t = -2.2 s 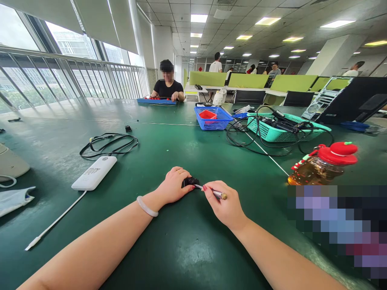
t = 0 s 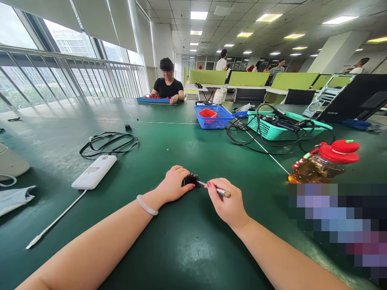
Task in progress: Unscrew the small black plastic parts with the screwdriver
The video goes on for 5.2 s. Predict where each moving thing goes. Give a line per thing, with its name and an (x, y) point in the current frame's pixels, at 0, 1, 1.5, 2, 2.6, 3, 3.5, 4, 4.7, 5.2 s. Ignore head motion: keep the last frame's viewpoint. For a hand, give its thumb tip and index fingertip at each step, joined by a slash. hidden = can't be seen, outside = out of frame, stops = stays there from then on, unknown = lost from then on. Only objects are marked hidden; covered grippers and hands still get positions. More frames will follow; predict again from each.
screwdriver with clear handle: (216, 189) (213, 185) (219, 192) (218, 185) (220, 179) (219, 183) (215, 186) stops
left hand: (194, 186)/(192, 179) (194, 186)/(192, 178) (194, 186)/(192, 178) (194, 186)/(193, 179) (194, 189)/(196, 177) (193, 190)/(198, 177) (193, 189)/(197, 177) (195, 191)/(199, 177) stops
right hand: (211, 183)/(206, 190) (206, 182)/(202, 185) (211, 186)/(208, 194) (211, 180)/(207, 186) (216, 173)/(212, 181) (213, 179)/(211, 188) (210, 180)/(209, 191) (209, 181)/(209, 193) (208, 180)/(210, 194) (207, 181)/(208, 191)

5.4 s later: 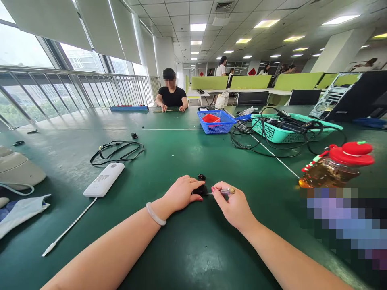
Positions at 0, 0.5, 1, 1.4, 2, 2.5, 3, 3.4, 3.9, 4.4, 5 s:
screwdriver with clear handle: (222, 192) (213, 199) (221, 194) (222, 191) (222, 184) (218, 186) (216, 188) (214, 187) (210, 189) (218, 187) (217, 187)
black plastic switch body: (200, 190) (201, 191) (200, 192) (199, 190) (200, 191) hidden hidden hidden hidden (189, 182) (192, 184)
left hand: (204, 199)/(205, 183) (204, 197)/(207, 184) (204, 198)/(207, 184) (204, 195)/(207, 183) (192, 184)/(193, 181) (208, 203)/(212, 189) (194, 185)/(194, 184) (186, 181)/(191, 171) (195, 184)/(192, 169) (195, 185)/(192, 178) (196, 186)/(195, 181)
right hand: (213, 188)/(215, 198) (206, 200)/(203, 203) (215, 190)/(212, 196) (215, 187)/(212, 194) (216, 183)/(213, 181) (213, 185)/(209, 182) (211, 187)/(207, 184) (210, 188)/(206, 182) (206, 193)/(201, 185) (214, 188)/(207, 185) (214, 186)/(208, 184)

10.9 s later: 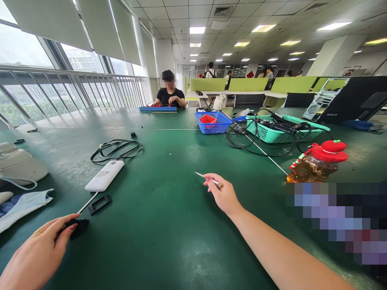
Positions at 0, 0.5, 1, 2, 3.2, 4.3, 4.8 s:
black rectangular plastic frame: (100, 204) (100, 204) (100, 204) (111, 207) hidden hidden hidden

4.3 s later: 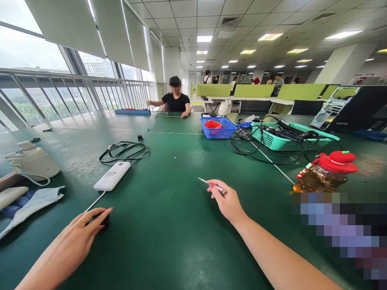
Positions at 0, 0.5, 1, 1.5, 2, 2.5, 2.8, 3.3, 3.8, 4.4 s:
screwdriver with clear handle: (215, 186) (214, 186) (215, 187) (213, 187) (213, 187) (208, 204) (206, 204) stops
black plastic switch body: (100, 221) (101, 221) (102, 221) (181, 201) (196, 182) (194, 182) stops
left hand: (99, 226)/(111, 209) (102, 228)/(110, 211) (102, 227)/(109, 211) (182, 205)/(188, 196) (195, 184)/(202, 177) (195, 186)/(198, 174) (195, 186)/(198, 175) (194, 185)/(199, 178) stops
right hand: (211, 185)/(206, 185) (211, 185)/(206, 185) (211, 185)/(206, 185) (211, 186)/(206, 185) (208, 189)/(204, 186) (199, 202)/(202, 207) (197, 203)/(199, 205) stops

